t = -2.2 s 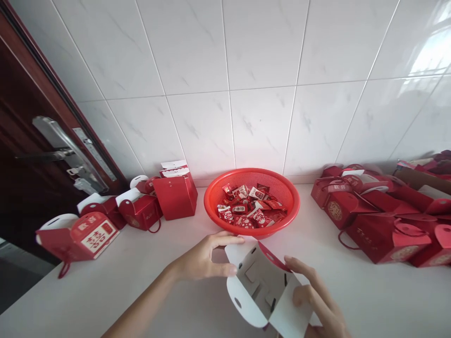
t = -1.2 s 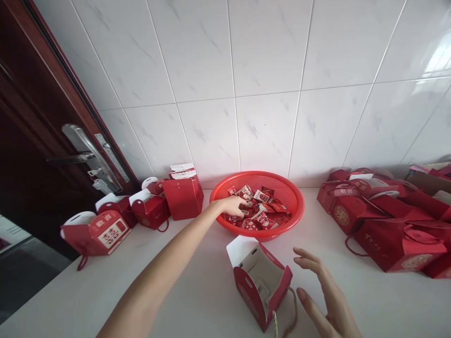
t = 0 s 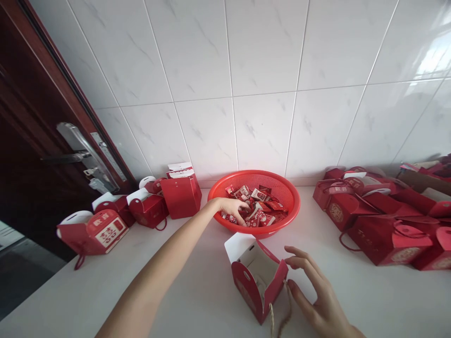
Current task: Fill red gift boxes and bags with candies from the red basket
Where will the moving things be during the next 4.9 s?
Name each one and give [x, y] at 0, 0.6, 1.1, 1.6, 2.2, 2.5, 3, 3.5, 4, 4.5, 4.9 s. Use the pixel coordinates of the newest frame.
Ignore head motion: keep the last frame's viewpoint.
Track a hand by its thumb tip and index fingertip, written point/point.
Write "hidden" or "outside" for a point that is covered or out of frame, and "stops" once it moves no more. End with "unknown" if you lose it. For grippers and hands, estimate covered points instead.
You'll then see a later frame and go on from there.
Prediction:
red packet with white dots: [249, 217] [255, 202] [247, 191] hidden hidden hidden hidden hidden hidden hidden hidden
left hand: [242, 228]/[250, 214] [250, 198]/[250, 193] [242, 191]/[246, 184] [242, 211]/[252, 208] [253, 223]/[253, 216] [256, 212]/[246, 210] [249, 225]/[251, 218] [249, 212]/[242, 207] [252, 192]/[245, 196] [247, 207]/[245, 193] [246, 209]/[248, 194]

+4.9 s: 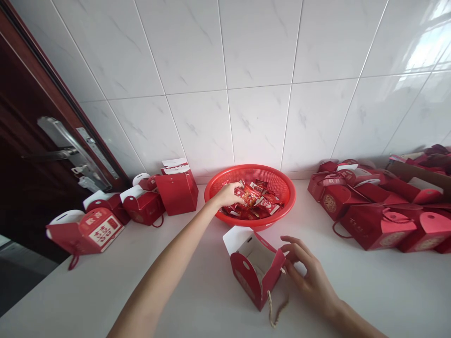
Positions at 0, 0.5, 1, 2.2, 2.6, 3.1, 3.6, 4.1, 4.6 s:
orange-red snack packet: [249, 195] [253, 189] [258, 184] [267, 187] stops
red packet with white dots: hidden hidden [240, 184] [234, 195] hidden hidden hidden hidden hidden
left hand: [243, 203]/[244, 189] [244, 191]/[244, 174] [252, 188]/[248, 169] [235, 186]/[242, 181] [230, 190]/[238, 187] [234, 206]/[234, 204] [236, 207]/[239, 203] [240, 191]/[239, 193] [232, 178]/[231, 184]
right hand: [286, 257]/[279, 257] [285, 257]/[279, 257] [270, 193]/[273, 185] [273, 174]/[277, 176] stops

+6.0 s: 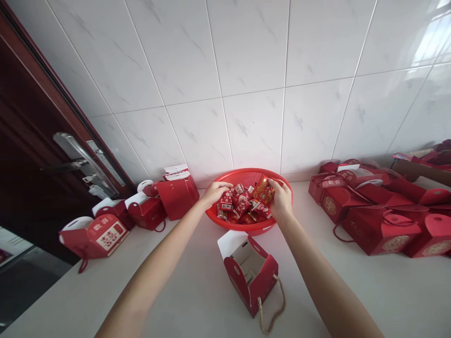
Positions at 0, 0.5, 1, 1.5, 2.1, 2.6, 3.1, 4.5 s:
orange-red snack packet: [263, 191] [263, 189] [260, 191] [261, 190] [264, 198] [265, 197] [265, 198] [274, 195]
red packet with white dots: [227, 200] [227, 201] [236, 191] [246, 188] [255, 187] [258, 188] [256, 188] [270, 182]
left hand: [231, 189]/[234, 187] [231, 192]/[234, 185] [239, 183]/[238, 180] [249, 177]/[249, 175] [247, 175]/[248, 180] [236, 203]/[234, 202] unknown
right hand: [268, 178]/[271, 180] [268, 178]/[269, 179] [265, 178]/[268, 180] [264, 178]/[265, 180] [258, 182]/[264, 180] [260, 181]/[266, 180] [259, 181]/[266, 180] [273, 178]/[281, 178]

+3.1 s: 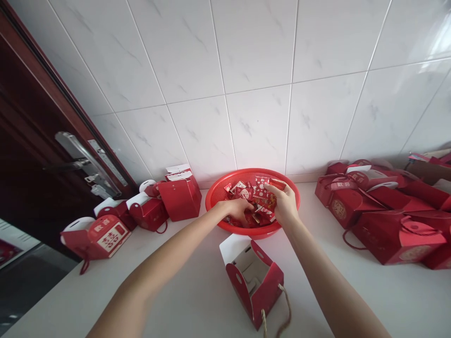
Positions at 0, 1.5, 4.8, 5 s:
orange-red snack packet: [271, 201] [280, 198] stops
red packet with white dots: [261, 190] [276, 184] stops
right hand: [264, 183]/[271, 182] [279, 180]/[288, 180] stops

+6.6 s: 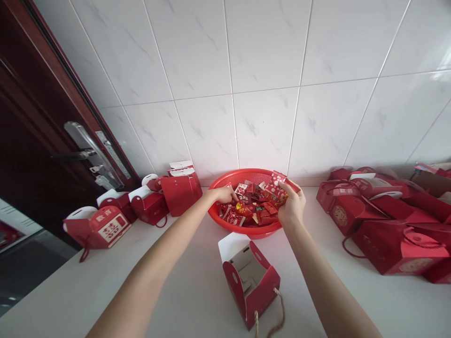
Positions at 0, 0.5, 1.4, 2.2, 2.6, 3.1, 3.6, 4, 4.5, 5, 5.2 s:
red packet with white dots: [276, 184] [276, 183] [276, 184] [275, 185] [275, 185] [272, 186] [261, 189] [252, 210] [254, 209] [260, 208] [259, 208]
small red and white wrapped candies: hidden hidden hidden hidden [232, 203] [228, 197] [233, 212] [227, 244] [234, 241] [237, 249] hidden
left hand: [232, 203]/[237, 203] [231, 185]/[233, 182] [230, 224]/[229, 221] [234, 200]/[237, 204] [225, 213]/[235, 210] [235, 203]/[227, 204] [242, 208]/[247, 206] [239, 242]/[245, 232] [243, 247]/[251, 240] [242, 243]/[251, 234] [252, 257]/[261, 245]
right hand: [279, 182]/[287, 184] [278, 182]/[287, 184] [278, 182]/[286, 182] [277, 182]/[286, 181] [277, 183]/[285, 182] [275, 182]/[283, 182] [267, 184]/[272, 181] [256, 204]/[267, 191] [257, 204]/[268, 192] [264, 202]/[272, 191] [263, 202]/[271, 192]

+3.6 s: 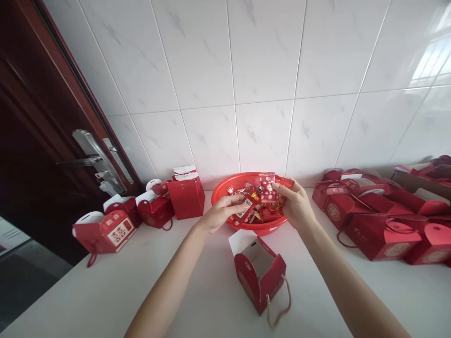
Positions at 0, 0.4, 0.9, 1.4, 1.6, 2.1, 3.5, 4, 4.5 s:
open red gift box with rope handle: [259, 272] [259, 272] [259, 272] [259, 272] [259, 272] [263, 277] hidden [267, 264] [268, 268]
orange-red snack packet: [282, 190] [281, 195] [282, 196] [288, 195] [288, 195] [288, 197] [285, 212] [267, 217] [268, 247]
red packet with white dots: [267, 188] [262, 204] [263, 204] [268, 203] [267, 203] [268, 206] [272, 210] [259, 220] [261, 264]
small red and white wrapped candies: [243, 208] [242, 235] [246, 234] [250, 239] hidden hidden [255, 268] stops
left hand: [250, 206]/[253, 205] [250, 234]/[254, 227] [253, 240]/[259, 235] [252, 236]/[259, 228] [262, 247]/[268, 237] [257, 263]/[260, 253] unknown
right hand: [273, 184]/[276, 181] [266, 199]/[273, 189] [267, 199]/[274, 190] [272, 197]/[277, 189] [272, 198]/[277, 190] [272, 202]/[278, 192] [279, 205]/[276, 199] [268, 216]/[262, 211] [272, 236]/[276, 230]

